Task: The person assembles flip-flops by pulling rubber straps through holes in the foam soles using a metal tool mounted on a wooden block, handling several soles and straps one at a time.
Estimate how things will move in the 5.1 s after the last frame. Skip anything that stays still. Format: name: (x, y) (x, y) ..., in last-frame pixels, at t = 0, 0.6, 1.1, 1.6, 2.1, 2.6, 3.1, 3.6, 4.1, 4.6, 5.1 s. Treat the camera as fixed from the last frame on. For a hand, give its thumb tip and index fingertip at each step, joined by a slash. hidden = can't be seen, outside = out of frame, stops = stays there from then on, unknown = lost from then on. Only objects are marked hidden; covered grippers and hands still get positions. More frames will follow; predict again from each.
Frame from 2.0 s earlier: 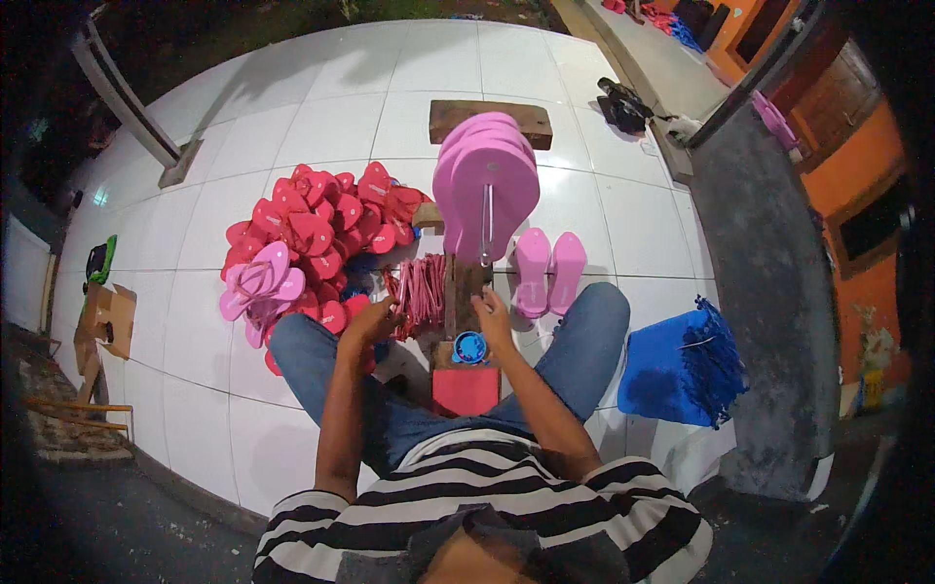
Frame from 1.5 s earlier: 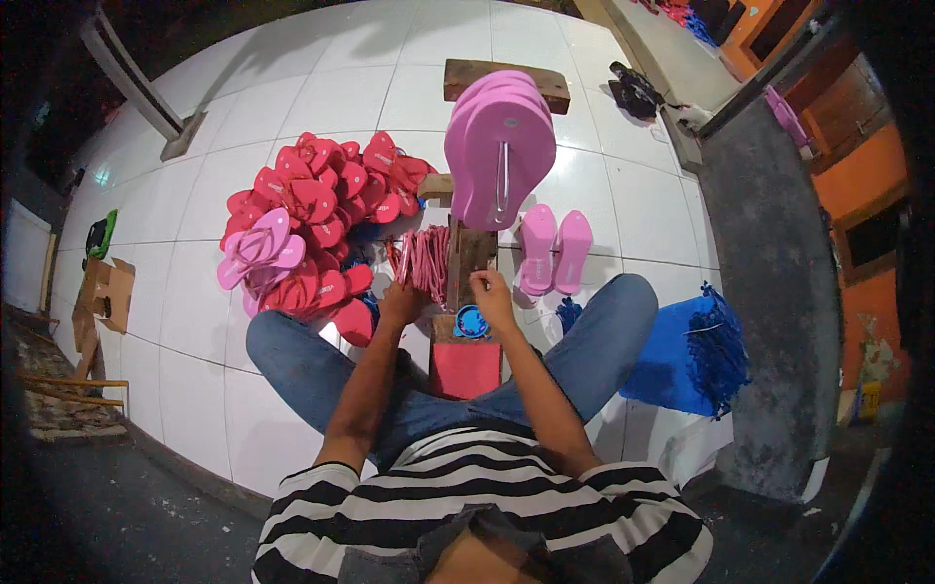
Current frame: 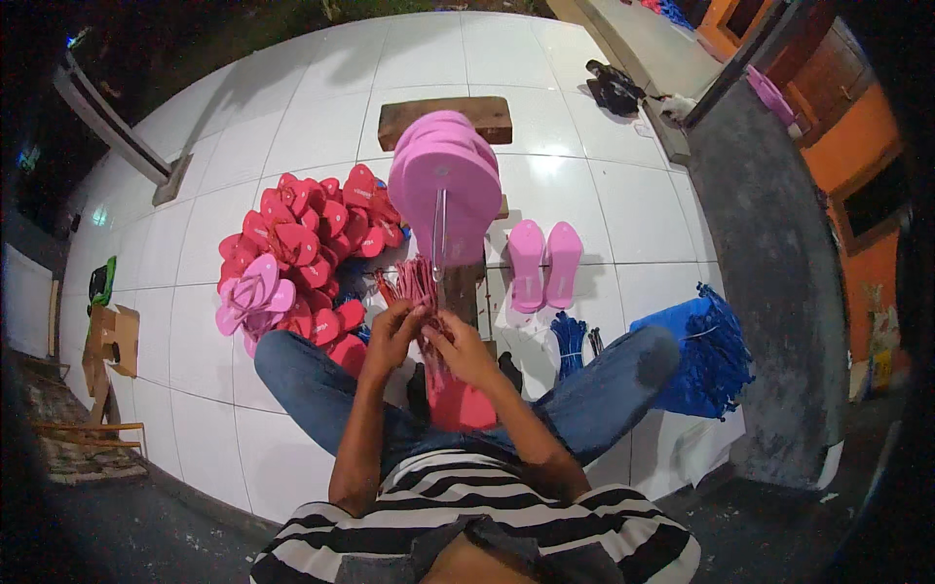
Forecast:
pink rubber strap: (434, 342) (529, 411) (509, 321) (475, 319) (388, 312) (409, 322) (453, 382) (479, 358) (452, 325) (428, 304) (434, 318)
pink rubber strap: (425, 327) (395, 429) (478, 368) (448, 402) stops
left hand: (417, 307)/(422, 312) (363, 402)/(368, 406) (484, 371)/(484, 368) (470, 361)/(475, 354) (384, 301)/(392, 288) (419, 333)/(419, 325) (431, 383)/(428, 377) (439, 334)/(461, 333) (453, 306)/(443, 312) (427, 281)/(417, 290) (410, 254)/(407, 267)
right hand: (430, 328)/(430, 315) (522, 390)/(529, 402) (518, 293)/(497, 290) (475, 302)/(456, 293) (442, 354)/(441, 336) (469, 387)/(467, 371) (476, 404)/(470, 394) (487, 373)/(477, 362) (464, 356)/(467, 326) (467, 336)/(464, 324) (463, 343)/(441, 365)

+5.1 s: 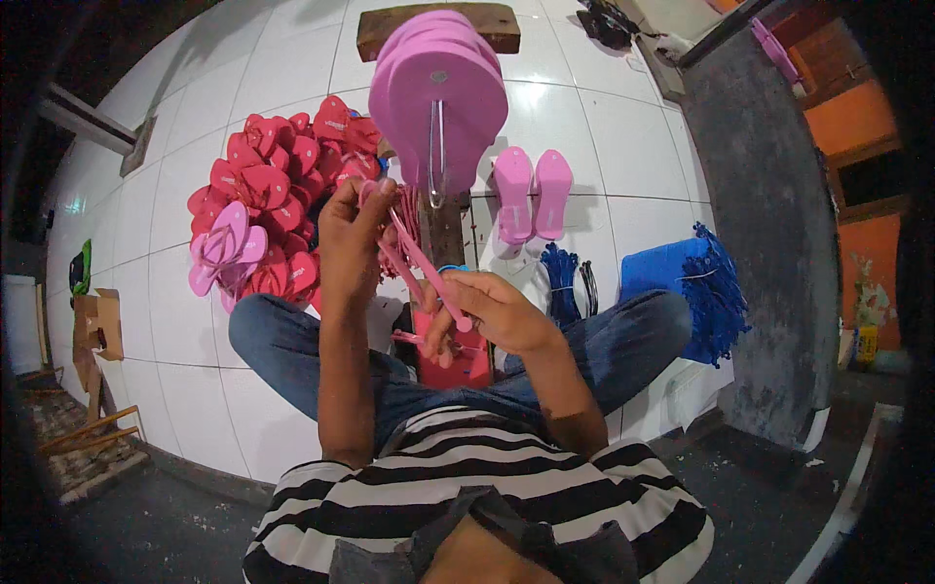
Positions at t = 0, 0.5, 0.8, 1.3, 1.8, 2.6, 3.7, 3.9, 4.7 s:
pink foam flip-flop sole: (438, 121) (438, 121) (438, 121) (438, 121) (438, 127) (457, 264) (498, 246) (475, 248) (475, 219)
pink rubber strap: (416, 257) (395, 236) (441, 264) (461, 239) (502, 217) hidden (507, 306) (500, 303) (457, 283)
left hand: (386, 184)/(383, 199) (386, 182)/(378, 198) (462, 267)/(452, 255) (399, 169)/(384, 134) (417, 95)/(404, 60) (436, 272)/(421, 241) (412, 274)/(395, 239) (445, 289)/(445, 262) (434, 226)/(407, 196)
right hand: (452, 283)/(428, 310) (449, 277)/(442, 275) (450, 265)/(456, 233) (459, 209)/(460, 192) (466, 188)/(466, 175) (475, 241)/(485, 223) (522, 258)/(509, 236) (487, 276)/(492, 244) (478, 234)/(487, 195)

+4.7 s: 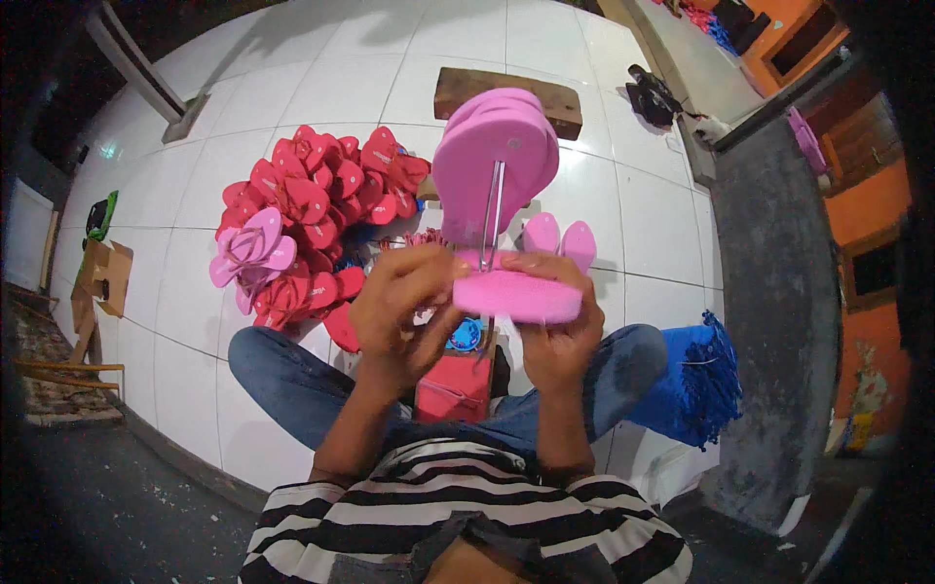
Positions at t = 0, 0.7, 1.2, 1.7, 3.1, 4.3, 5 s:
pink foam flip-flop sole: (511, 289) (507, 182) (507, 182) (507, 182) (512, 214) (464, 348) (464, 332)
pink rubber strap: (485, 343) (483, 260) (479, 278) (469, 307) (509, 301) (452, 351) (472, 317)
left hand: (473, 288)/(458, 259) (455, 236)/(448, 228) (447, 321)/(452, 319) (467, 314)/(469, 308) (487, 222)/(481, 184) (453, 308)/(451, 296) (470, 359)/(459, 326)
right hand: (512, 303)/(524, 268) (493, 256)/(518, 253) (527, 341)/(525, 336) (479, 326)/(475, 298) (511, 265)/(532, 229) (453, 357)/(468, 344) (492, 342)/(496, 309)

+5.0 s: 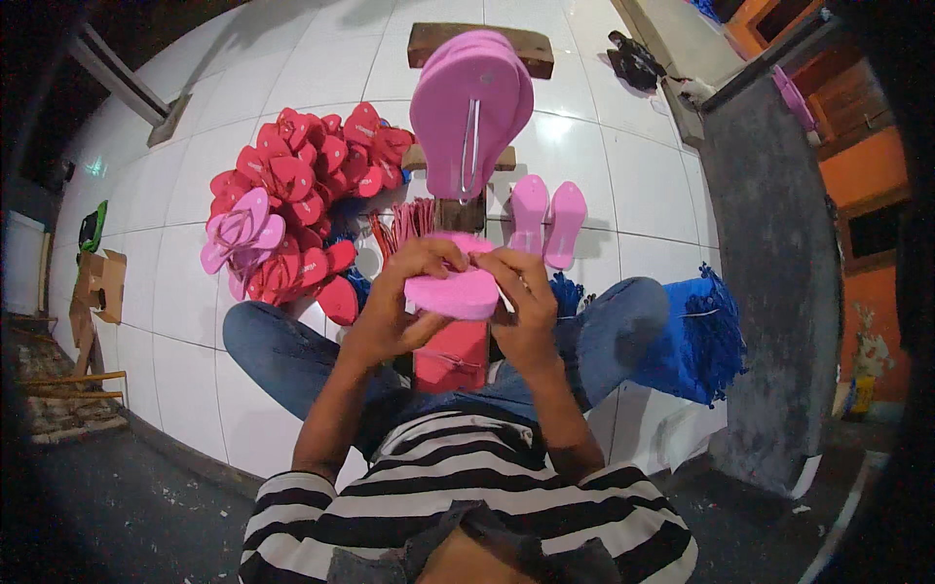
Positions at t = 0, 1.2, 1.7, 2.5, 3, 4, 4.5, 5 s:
pink foam flip-flop sole: (453, 280) (453, 128) (453, 128) (451, 135) (452, 136) (455, 142) (441, 229) (427, 325)
pink rubber strap: (459, 263) (422, 158) (425, 181) (461, 198) (454, 194) (463, 187) (448, 273) (438, 336)
left hand: (460, 305)/(444, 268) (435, 254)/(438, 231) (492, 258)/(494, 245) (455, 119)/(425, 70) (448, 118)/(431, 75) (441, 106)/(443, 103) (425, 227)/(421, 215) (424, 285)/(416, 280)
right hand: (483, 291)/(484, 254) (429, 285)/(439, 263) (519, 219)/(508, 219) (478, 201)/(470, 248) (460, 210)/(477, 250) (512, 146)/(504, 111) (485, 234)/(471, 214) (448, 321)/(450, 300)

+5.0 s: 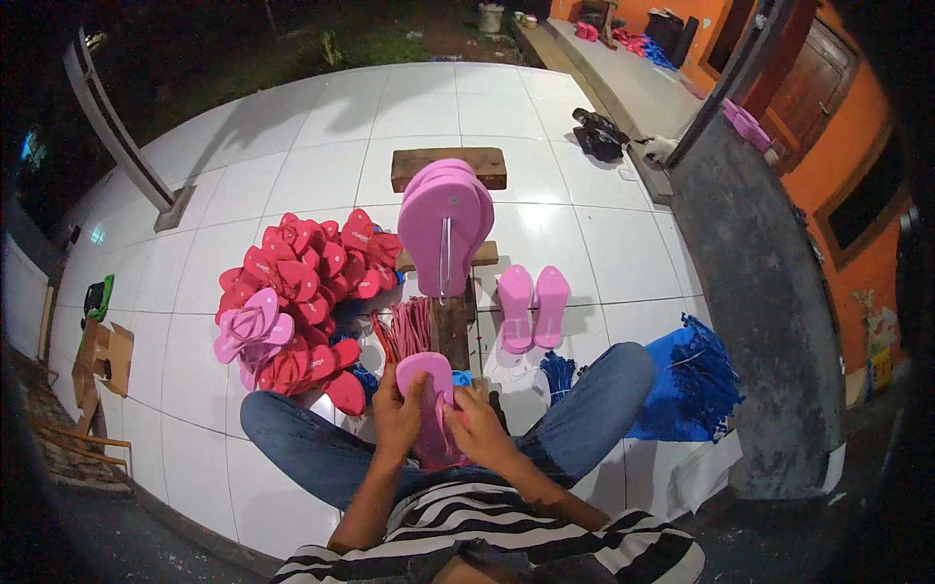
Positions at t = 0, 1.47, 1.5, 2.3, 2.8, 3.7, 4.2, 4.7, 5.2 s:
pink foam flip-flop sole: (431, 409) (440, 371) (442, 371) (493, 354) stops
pink rubber strap: (441, 418) (453, 379) (455, 379) (491, 367) (491, 367) (491, 367) (491, 367) hidden hidden
pink rubber strap: (444, 438) (444, 438) (444, 438) (449, 408) (381, 374) (381, 376) (359, 373) (373, 338) (385, 354)
bunch of red rubber straps: (383, 339) (383, 339) (383, 339) (383, 339) (385, 335) (382, 334) (385, 307) (409, 322) (408, 329)
left hand: (425, 373)/(418, 370) (401, 343)/(402, 336) (404, 345)/(406, 339) (451, 421)/(447, 416) (378, 379)/(390, 387) (381, 378)/(387, 378) (358, 373)/(370, 368) (402, 339)/(409, 331) (427, 360)/(424, 353)
right hand: (449, 404)/(449, 385) (490, 374)/(487, 379) (496, 370)/(493, 374) (537, 342)/(536, 338) (387, 358)/(391, 351) (389, 365)/(395, 359) (409, 337)/(405, 343) (447, 379)/(440, 383) (462, 385)/(467, 347)

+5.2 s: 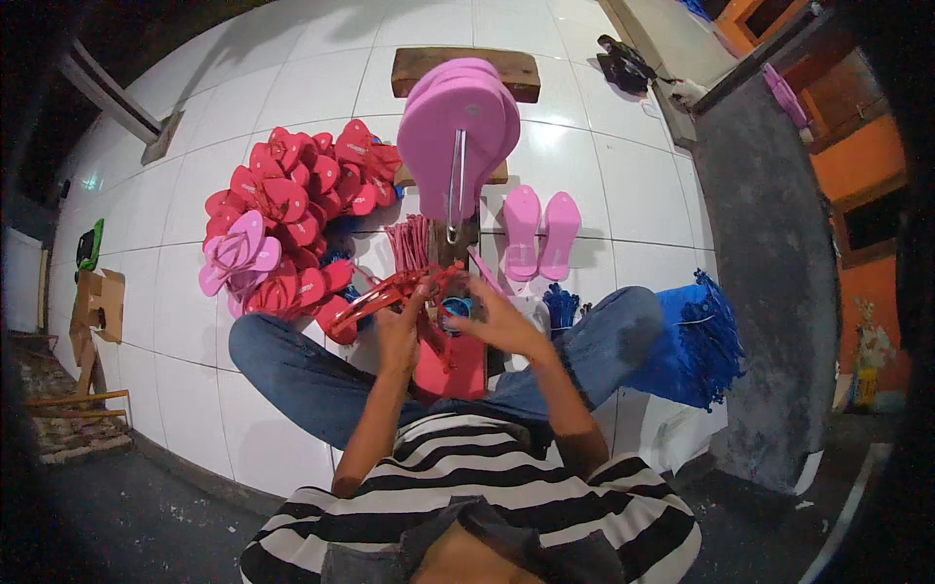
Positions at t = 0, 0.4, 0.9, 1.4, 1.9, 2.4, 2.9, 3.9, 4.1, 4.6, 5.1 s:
pink rubber strap: (377, 285) (406, 296) (469, 314) (436, 326) (399, 313) (407, 324) (417, 341) (421, 336) (422, 335) (427, 329) (421, 326)
bunch of red rubber straps: (402, 292) (423, 307) (469, 317) (464, 331) (457, 342) (513, 322) (499, 353) (484, 363) (508, 285) (471, 345) (471, 337)
left hand: (424, 290)/(420, 281) (446, 326)/(416, 280) (448, 331)/(460, 300) (426, 300)/(438, 296) (424, 309)/(420, 305) (410, 309)/(414, 310) (418, 310)/(422, 314) (454, 334)/(466, 339) (405, 313)/(429, 312) (423, 319)/(435, 307) (424, 310)/(435, 307)
right hand: (460, 319)/(468, 276) (473, 292)/(470, 281) (457, 320)/(455, 300) (459, 351)/(459, 317) (472, 376)/(471, 355) (534, 343)/(533, 334) (519, 366)/(515, 361) (529, 368)/(517, 362) (532, 326)/(520, 311) (499, 371)/(499, 366) (498, 362)/(496, 356)

